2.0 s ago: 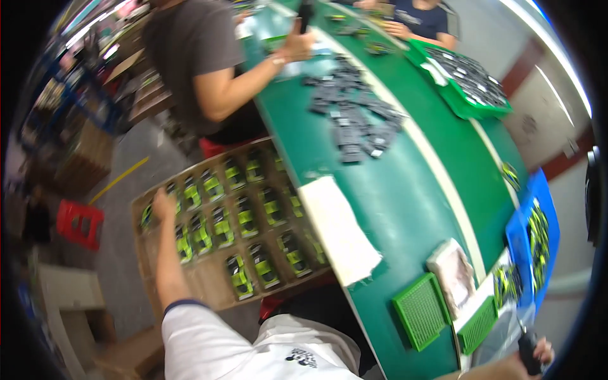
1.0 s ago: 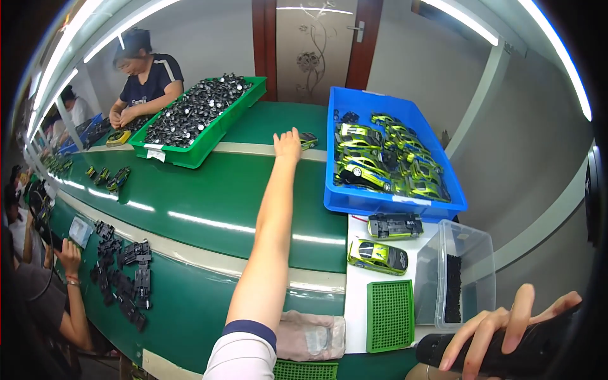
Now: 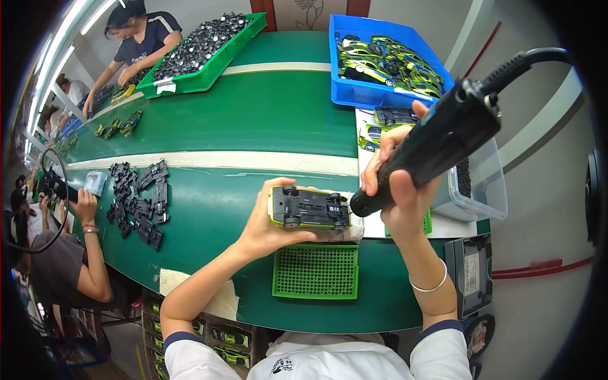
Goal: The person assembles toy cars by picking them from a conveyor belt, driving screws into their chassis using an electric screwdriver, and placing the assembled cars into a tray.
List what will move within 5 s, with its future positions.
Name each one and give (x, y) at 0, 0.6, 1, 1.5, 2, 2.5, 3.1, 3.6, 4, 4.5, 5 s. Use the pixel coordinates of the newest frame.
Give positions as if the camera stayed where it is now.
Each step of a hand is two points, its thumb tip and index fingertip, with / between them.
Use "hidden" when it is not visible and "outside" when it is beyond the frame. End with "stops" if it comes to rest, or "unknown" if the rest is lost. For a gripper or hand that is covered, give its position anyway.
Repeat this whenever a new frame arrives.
black electric screwdriver: (432, 142) (418, 153) (423, 159) (420, 195) (296, 122) (299, 118) (288, 121) (431, 241) (404, 364) (379, 348) (379, 348)
lime green toy car: (309, 208) (304, 212) (307, 212) (305, 210) (299, 216) (300, 215) (299, 215) (310, 213) (329, 210) (319, 213) (322, 212)
black toy car chassis plate: (310, 208) (304, 211) (307, 211) (306, 208) (300, 215) (302, 214) (300, 214) (311, 211) (336, 209) (333, 215) (331, 209)
left hand: (311, 235)/(296, 189) (289, 234)/(286, 185) (291, 236)/(288, 184) (304, 267)/(307, 240) (284, 231)/(280, 190) (286, 234)/(284, 191) (286, 231)/(283, 191) (300, 252)/(311, 226) (352, 226)/(358, 198) (351, 203)/(354, 198) (341, 228)/(348, 199)
right hand: (401, 176)/(420, 102) (364, 185)/(389, 134) (355, 201)/(382, 139) (362, 291)/(362, 116) (227, 184)/(251, 119) (239, 171)/(251, 117) (223, 189)/(247, 121) (465, 294)/(431, 202) outside (340, 240)/(371, 171) (327, 232)/(346, 176)

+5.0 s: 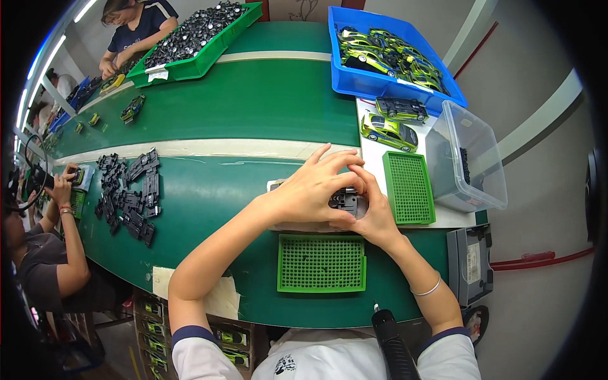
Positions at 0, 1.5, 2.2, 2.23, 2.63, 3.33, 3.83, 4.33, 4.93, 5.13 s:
lime green toy car: (328, 202) (310, 201) (320, 204) (320, 204) (325, 218) (316, 210) (308, 198) (312, 199) stops
black toy car chassis plate: (337, 199) (259, 204) (258, 209) (258, 211) (213, 215) (256, 216) (229, 246) (230, 253) (216, 195) (234, 204)
left hand: (347, 219)/(354, 188) (281, 225)/(283, 178) (290, 232)/(285, 184) (293, 234)/(286, 185) (303, 251)/(289, 198) (287, 222)/(287, 200) (276, 187)/(278, 201) (279, 187)/(281, 204) (269, 211)/(294, 198) (268, 209)/(291, 183)
right hand: (331, 223)/(352, 166) (338, 227)/(347, 177) (345, 228)/(353, 181) (347, 228)/(354, 181) (351, 232)/(357, 185) (359, 206)/(346, 199) (348, 172)/(331, 196) (349, 173)/(335, 193) (349, 215)/(339, 183) (352, 217)/(340, 179)

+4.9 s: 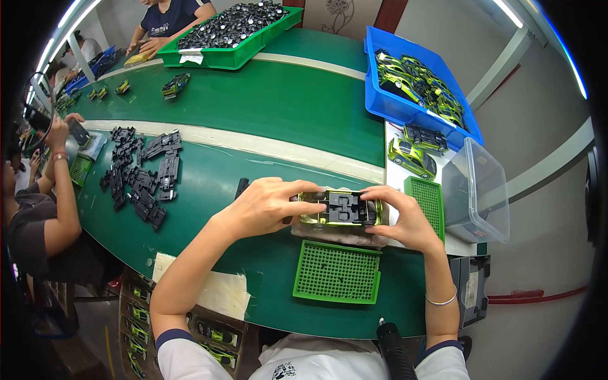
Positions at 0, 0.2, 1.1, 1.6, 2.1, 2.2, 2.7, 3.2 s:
black toy car chassis plate: (243, 190) (258, 203) (272, 207) (272, 203) (237, 168) (253, 170) (284, 184) (335, 201)
left hand: (292, 215)/(322, 207) (292, 214)/(321, 191) (306, 228)/(317, 181) (297, 227)/(309, 168) (269, 168)/(255, 123) (279, 175)/(261, 125) (296, 202)/(307, 161) (305, 223)/(315, 173)
right hand: (369, 230)/(366, 199) (371, 233)/(367, 195) (365, 233)/(363, 197) (365, 245)/(362, 191) (366, 243)/(364, 186) (367, 243)/(365, 186) (366, 234)/(376, 172) (384, 203)/(377, 189)

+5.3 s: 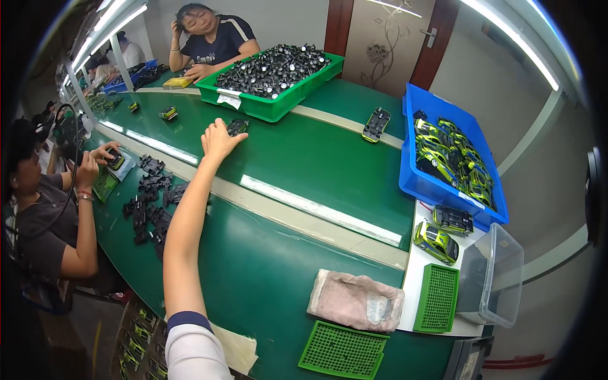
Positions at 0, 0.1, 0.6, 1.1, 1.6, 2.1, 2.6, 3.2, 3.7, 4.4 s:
black electric screwdriver: hidden hidden outside (442, 375) (442, 369) (467, 374) (425, 330) (418, 324) (402, 269) (381, 263)
lime green toy car: (235, 128) (232, 130) (275, 265) (279, 267) (365, 321) (362, 312) (346, 301) (345, 299) (341, 298) (336, 296)
left hand: (243, 136)/(226, 126) (241, 136)/(226, 127) (265, 253)/(274, 238) (286, 264)/(270, 244) (342, 311)/(353, 294) (340, 310)/(358, 287) (330, 308)/(347, 258) (324, 307)/(347, 258) (326, 310)/(342, 266) (329, 312)/(345, 274)
right hand: outside outside outside/(450, 367) outside/(451, 348) outside/(428, 355) outside/(458, 348) outside/(384, 314) outside/(380, 309) (417, 342)/(356, 242) (389, 321)/(338, 247)

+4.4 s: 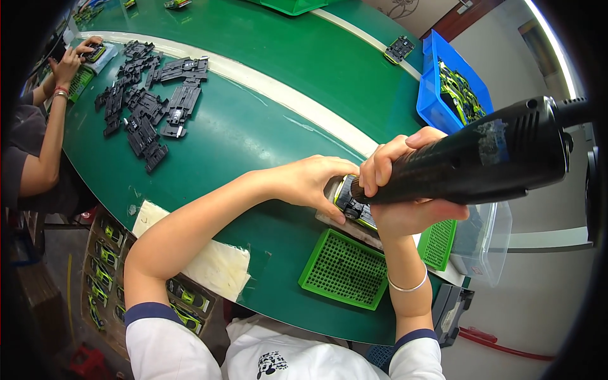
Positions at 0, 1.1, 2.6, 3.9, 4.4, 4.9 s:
black electric screwdriver: (465, 160) (473, 138) (471, 156) (518, 276) (509, 216) (488, 190)
lime green toy car: (359, 205) (386, 212) (357, 206) (375, 214) (373, 212) (369, 214)
left hand: (341, 225)/(362, 183) (449, 185)/(481, 88) (343, 206)/(356, 185) (346, 230)/(386, 208) (361, 229)/(389, 212) (357, 227)/(382, 210)
right hand: (473, 228)/(402, 135) (478, 207)/(392, 128) (480, 224)/(395, 137) (484, 306)/(447, 215) (499, 268)/(461, 194) (481, 244)/(454, 176)

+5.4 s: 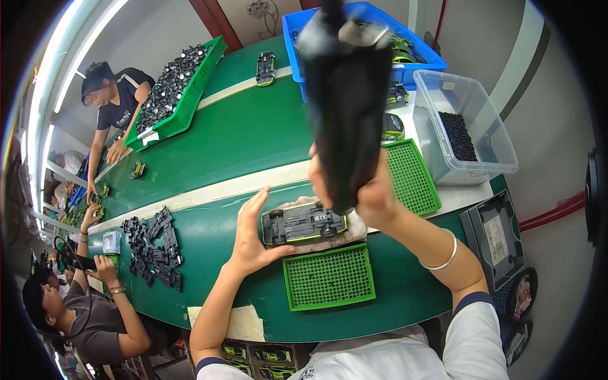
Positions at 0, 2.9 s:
black electric screwdriver: (344, 109) (530, 111)
lime green toy car: (304, 223) (242, 134)
left hand: (293, 246)/(272, 196) (251, 170)/(234, 110)

